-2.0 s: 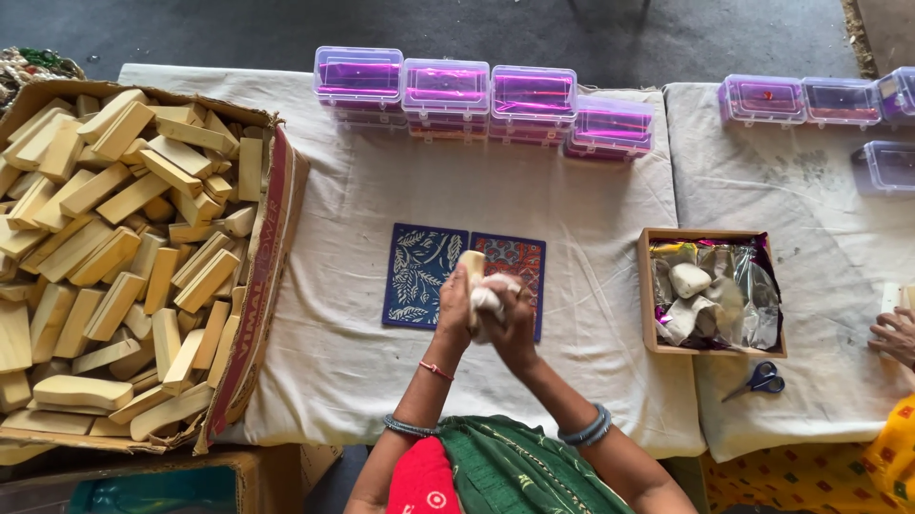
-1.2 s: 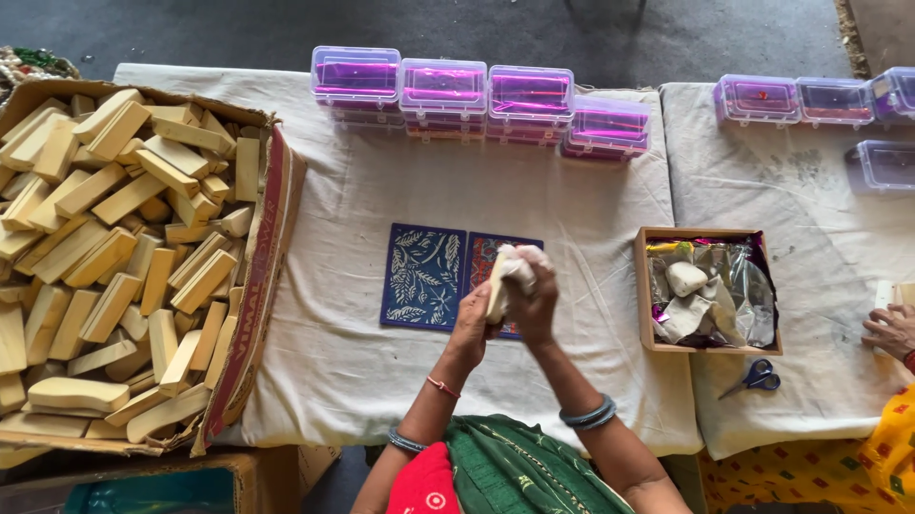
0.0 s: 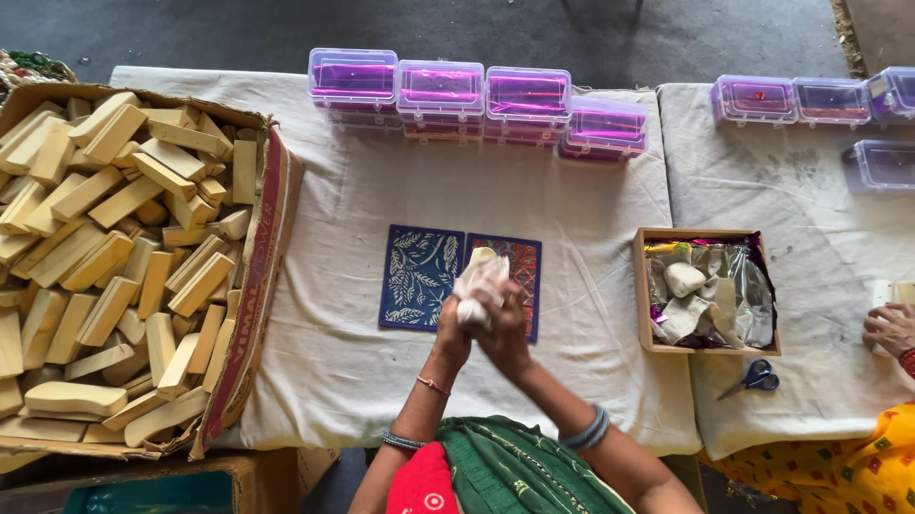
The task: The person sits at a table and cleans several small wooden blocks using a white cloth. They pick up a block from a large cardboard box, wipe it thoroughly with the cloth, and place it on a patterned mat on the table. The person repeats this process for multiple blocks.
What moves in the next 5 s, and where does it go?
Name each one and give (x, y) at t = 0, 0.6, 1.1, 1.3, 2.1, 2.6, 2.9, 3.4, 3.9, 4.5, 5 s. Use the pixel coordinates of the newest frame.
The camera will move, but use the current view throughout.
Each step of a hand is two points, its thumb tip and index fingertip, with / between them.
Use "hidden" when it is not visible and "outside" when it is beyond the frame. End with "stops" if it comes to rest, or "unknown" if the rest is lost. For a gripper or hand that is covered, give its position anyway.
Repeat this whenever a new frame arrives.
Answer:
white cloth: (479, 288) (495, 277) (474, 315) (488, 331) (501, 299) (511, 285) (508, 288) (499, 313) (489, 363) (557, 329) (554, 329)
small wooden block: (482, 266) (479, 286) (477, 275) (468, 276) (487, 282) (497, 311) (497, 293) (469, 301) (450, 294) (504, 247) (513, 254)
left hand: (455, 280)/(484, 283) (481, 285)/(482, 269) (438, 277)/(475, 265) (446, 274)/(474, 278) (468, 278)/(488, 282) (485, 284)/(503, 298) (482, 279)/(506, 287) (456, 278)/(482, 288) (443, 280)/(439, 282) (494, 252)/(486, 249) (491, 262)/(476, 236)
right hand: (466, 320)/(475, 293) (493, 254)/(491, 246) (463, 332)/(463, 310) (472, 357)/(473, 333) (483, 305)/(502, 275) (513, 280)/(511, 259) (509, 279)/(508, 265) (502, 313)/(503, 291) (485, 348)/(485, 326) (559, 314)/(575, 303) (556, 315)/(572, 303)

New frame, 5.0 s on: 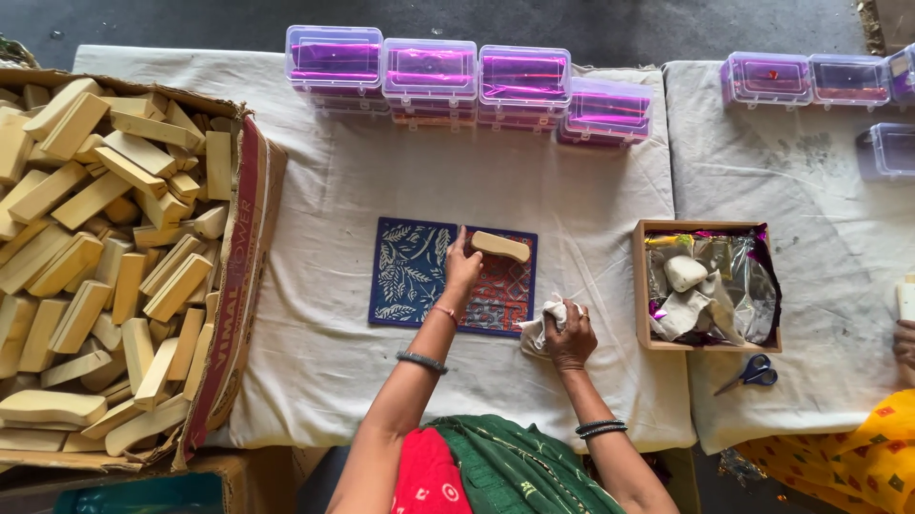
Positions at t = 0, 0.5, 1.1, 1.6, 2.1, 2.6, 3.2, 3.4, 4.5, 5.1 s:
white cloth: (545, 324) (535, 322) (549, 315) (556, 306) (557, 309) (548, 311) (461, 329) (490, 281) (466, 331) (469, 330)
small wooden block: (177, 287) (177, 287) (177, 287) (177, 287) (207, 269) (161, 269) (461, 289) (467, 311) (472, 288) (454, 286)
left hand: (481, 252)/(465, 225) (385, 346)/(400, 358) (349, 368)/(356, 365) (147, 395)/(154, 395) (223, 279)/(197, 266) (187, 264)/(153, 256) (441, 284)/(468, 281) (454, 290)/(473, 293) (455, 283)/(474, 264) (443, 274)/(459, 256)
right hand: (546, 310)/(564, 297) (538, 308)/(555, 297) (532, 324)/(554, 301) (552, 307)/(566, 297) (552, 308)/(568, 301) (539, 317)/(565, 299) (461, 330)/(479, 309) (475, 297)/(486, 275) (456, 344)/(466, 317) (460, 339)/(469, 318)

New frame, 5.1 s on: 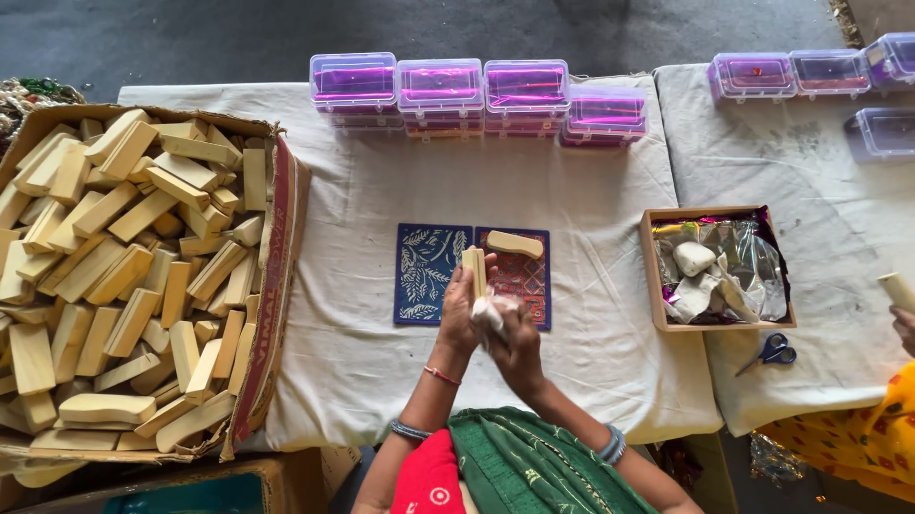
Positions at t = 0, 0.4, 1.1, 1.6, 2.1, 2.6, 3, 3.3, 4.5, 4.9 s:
white cloth: (493, 314) (497, 276) (488, 311) (479, 307) (484, 309) (514, 293) (517, 298) (496, 283) (486, 326) (523, 261)
small wooden block: (475, 277) (484, 307) (483, 280) (479, 276) (482, 279) (487, 313) (474, 294) (486, 294) (480, 283) (490, 292)
left hand: (464, 267)/(477, 250) (482, 282)/(496, 266) (468, 272)/(478, 253) (442, 265)/(473, 248) (465, 272)/(489, 277) (478, 277)/(501, 307) (462, 270)/(482, 276) (472, 266)/(500, 271) (456, 274)/(484, 271) (483, 281)/(500, 295)
right hand: (486, 323)/(493, 302) (488, 282)/(501, 258) (487, 316)/(493, 292) (473, 324)/(477, 297) (477, 325)/(476, 300) (504, 275)/(489, 276) (511, 284)/(505, 282) (488, 288)/(498, 266) (478, 347)/(475, 312) (519, 257)/(524, 243)

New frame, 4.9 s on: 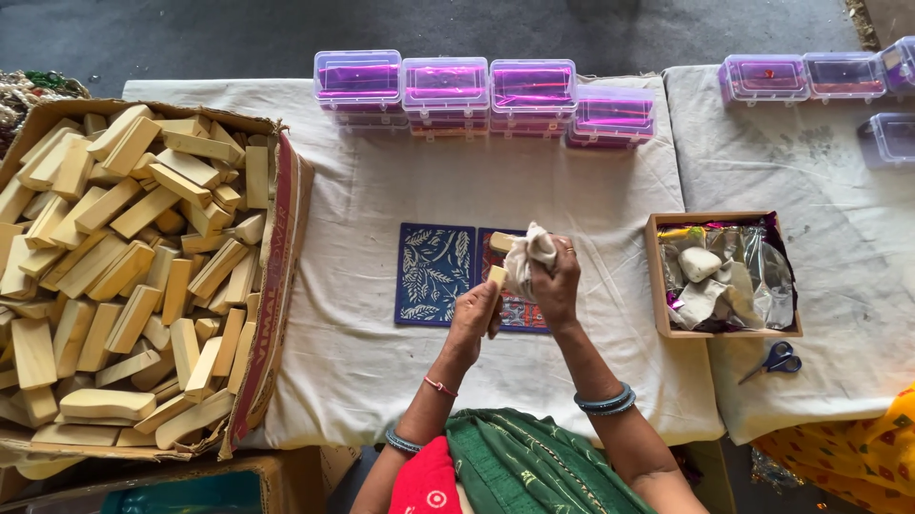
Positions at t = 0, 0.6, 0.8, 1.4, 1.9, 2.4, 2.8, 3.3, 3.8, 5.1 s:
white cloth: (528, 260) (490, 285) (489, 272) (491, 277) (513, 304) (497, 313) (501, 322) (495, 284) (486, 340) (493, 299)
small wooden block: (493, 290) (480, 309) (479, 305) (478, 314) (485, 305) (483, 288) (469, 282) (488, 313) (468, 290) (489, 288)
left hand: (487, 279)/(503, 293) (473, 280)/(487, 275) (462, 272)/(489, 270) (476, 280)/(495, 291) (470, 281)/(494, 288) (474, 279)/(478, 271) (454, 268)/(460, 262) (476, 283)/(498, 274) (454, 270)/(476, 284) (475, 273)/(499, 275)
right hand: (524, 255)/(529, 242) (488, 294)/(496, 268) (483, 288)/(494, 258) (497, 278)/(490, 259) (514, 300)/(516, 292) (488, 318)/(493, 290) (486, 335)/(492, 316) (487, 290)/(493, 268) (481, 355)/(488, 327) (483, 302)/(492, 277)

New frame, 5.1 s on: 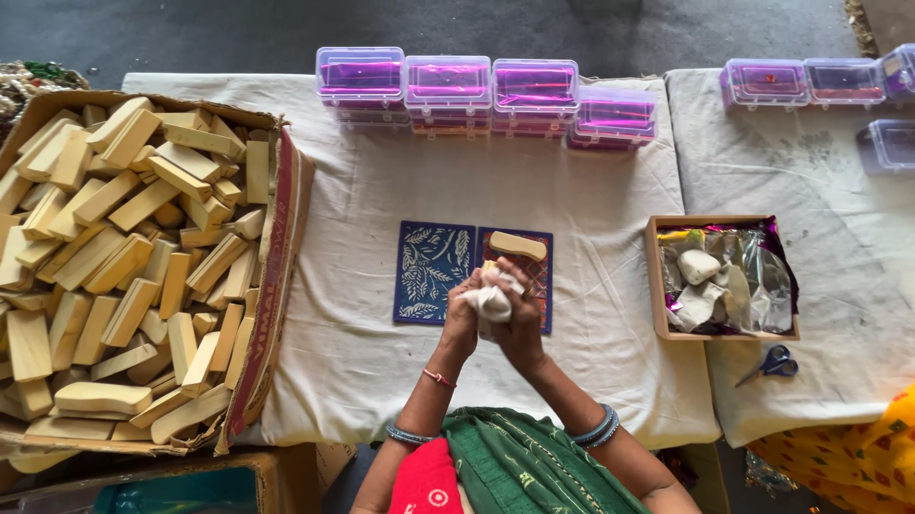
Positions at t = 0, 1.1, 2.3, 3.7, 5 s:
white cloth: (492, 297) (512, 300) (487, 307) (538, 253) (518, 312)
small wooden block: (488, 286) (473, 296) (468, 279) (494, 274) (484, 283)
left hand: (474, 271)/(497, 273) (470, 273)/(486, 267) (452, 262)/(463, 250) (470, 274)/(485, 258) (469, 275)/(485, 275)
right hand: (482, 300)/(491, 274) (510, 292)/(512, 288) (474, 324)/(485, 295) (537, 257)/(542, 244) (518, 317)/(517, 299)

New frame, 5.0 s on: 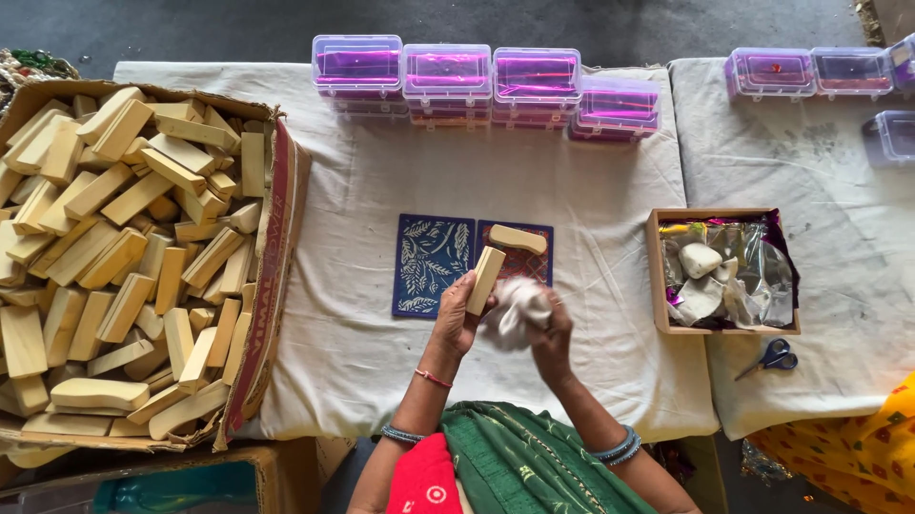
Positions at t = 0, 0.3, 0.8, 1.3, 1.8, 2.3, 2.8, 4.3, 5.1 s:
white cloth: (519, 310) (505, 263) (506, 294) (482, 351) (489, 307) (495, 295) (521, 321) (519, 292) (486, 315)
small wooden block: (485, 280) (496, 300) (492, 274) (471, 284) (471, 273) (480, 272) (471, 277) (478, 274) (479, 278)
left hand: (469, 272)/(486, 272) (487, 280)/(505, 296) (473, 273)/(489, 269) (464, 269)/(469, 261) (464, 271)/(472, 252) (473, 272)/(482, 252) (457, 259)/(470, 251) (467, 273)/(478, 259) (469, 284)/(476, 269)
right hand: (519, 314)/(517, 296) (510, 274)/(522, 249) (501, 291)/(499, 283) (477, 348)/(475, 338) (485, 311)/(487, 288) (490, 290)/(498, 279) (516, 320)/(522, 304) (526, 270)/(522, 260) (487, 331)/(485, 306)

